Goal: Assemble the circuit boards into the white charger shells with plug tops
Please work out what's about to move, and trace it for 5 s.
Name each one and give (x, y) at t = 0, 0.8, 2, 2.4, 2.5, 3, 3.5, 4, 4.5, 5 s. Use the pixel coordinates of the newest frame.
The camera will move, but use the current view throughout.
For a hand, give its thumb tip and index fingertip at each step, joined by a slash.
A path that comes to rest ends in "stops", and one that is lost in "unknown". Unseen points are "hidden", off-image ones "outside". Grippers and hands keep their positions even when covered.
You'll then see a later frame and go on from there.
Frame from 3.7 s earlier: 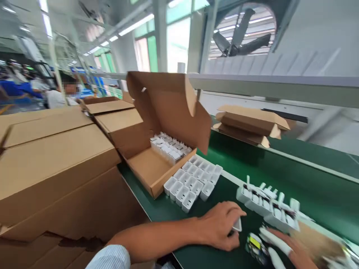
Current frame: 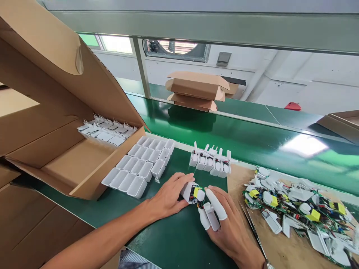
white charger shell: (187, 191) (188, 192) (189, 200) (189, 199) (186, 197) (188, 192) (192, 193) stops
circuit board with white plug top: (199, 196) (199, 194) hidden (195, 187) (192, 187) (190, 185) (194, 185) (190, 187) stops
left hand: (189, 198)/(194, 177) (191, 199)/(195, 176) (192, 208)/(202, 194) (188, 191)/(190, 169) (185, 187)/(189, 172) (190, 191)/(188, 169) (192, 200)/(182, 164) (188, 192)/(191, 180) (183, 182)/(187, 180) (183, 182)/(188, 180)

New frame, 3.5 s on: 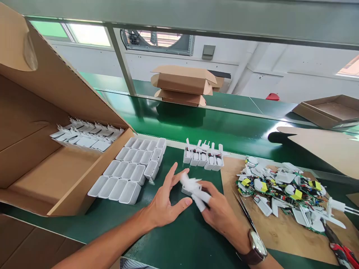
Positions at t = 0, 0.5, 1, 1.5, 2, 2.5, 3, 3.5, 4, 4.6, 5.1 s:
circuit board with white plug top: (190, 182) (186, 185) (186, 185) (187, 184) (187, 184) (191, 176) (190, 176) (191, 175) (191, 175) (194, 179) (190, 174)
left hand: (189, 198)/(176, 163) (184, 190)/(186, 178) (178, 182)/(182, 179) (178, 181)/(183, 179) (179, 183)/(182, 173) (192, 203)/(186, 175) (187, 201)/(189, 178) (186, 200)/(188, 176) (186, 199)/(190, 176) (193, 205)/(177, 165) (190, 204)/(180, 166)
right hand: (201, 196)/(191, 191) (198, 199)/(188, 188) (197, 197)/(190, 187) (196, 199)/(188, 188) (198, 198)/(188, 191) (202, 187)/(193, 181) (198, 191)/(191, 185) (198, 189)/(191, 185) (199, 190)/(191, 184) (202, 193)/(194, 187) (198, 192)/(194, 183)

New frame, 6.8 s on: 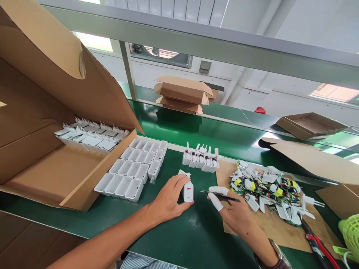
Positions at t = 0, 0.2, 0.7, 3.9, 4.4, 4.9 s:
white charger shell: (188, 192) (188, 192) (188, 193) (194, 196) stops
circuit board with white plug top: (185, 175) (185, 174) (185, 175) (194, 188) stops
metal tweezers: (221, 196) (218, 196) (213, 198) hidden (235, 218) (235, 218)
bunch of assembled white chargers: (201, 159) (201, 159) (201, 159) (208, 134) (207, 136) (205, 133)
left hand: (189, 199)/(192, 181) (189, 198)/(193, 182) (190, 197)/(193, 180) (194, 127)/(192, 127) (188, 120)/(193, 124) (199, 212)/(189, 168)
right hand: (211, 194)/(207, 193) (205, 191)/(200, 190) (201, 192)/(194, 191) (209, 137)/(211, 137) (210, 140)/(209, 133) (204, 180)/(199, 170)

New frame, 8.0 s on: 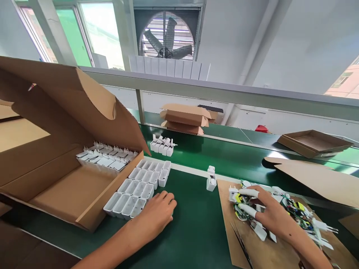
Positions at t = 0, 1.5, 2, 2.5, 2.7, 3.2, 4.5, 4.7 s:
metal tweezers: (241, 244) (241, 244) (226, 246) (234, 208) (235, 209) (238, 210) stops
circuit board with white plug top: (245, 211) (204, 203) (204, 203) (204, 203) (204, 203) (201, 209) (201, 207) (202, 195)
left hand: (166, 214)/(174, 213) (190, 210)/(192, 188) (190, 211)/(190, 189) (189, 213)/(192, 191) (189, 213)/(192, 191) (187, 210)/(189, 187) (192, 216)/(187, 185) (189, 209)/(186, 182)
right hand: (245, 203)/(239, 197) (221, 211)/(217, 195) (241, 247)/(235, 250) (250, 227)/(238, 228) (222, 211)/(213, 203) (209, 199)/(204, 195) (209, 209)/(201, 196) (209, 202)/(207, 189)

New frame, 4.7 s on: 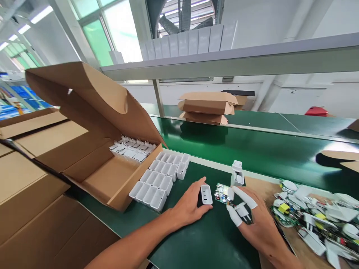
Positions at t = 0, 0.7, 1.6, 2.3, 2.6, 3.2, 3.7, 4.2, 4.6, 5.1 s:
white charger shell: (206, 195) (207, 197) (207, 196) (212, 204) (211, 200) (216, 204) (213, 202) (216, 202) (219, 205) (220, 205)
circuit board with white plug top: (225, 194) (217, 200) (218, 198) (211, 199) (210, 194) (219, 200) (210, 194) (222, 189) (216, 191) (217, 191)
left hand: (209, 206)/(206, 178) (203, 201)/(211, 181) (205, 202)/(212, 183) (210, 205)/(211, 183) (214, 207)/(204, 175) (215, 208)/(215, 189) (206, 192)/(210, 190) (218, 216)/(208, 182) (216, 213)/(210, 183) (215, 213)/(212, 184)
right hand: (234, 204)/(231, 189) (233, 212)/(223, 192) (235, 214)/(223, 191) (224, 210)/(213, 199) (225, 208)/(217, 198) (223, 210)/(214, 202) (220, 209)/(212, 200) (223, 200)/(216, 193) (222, 199)/(213, 197) (223, 199)/(215, 196)

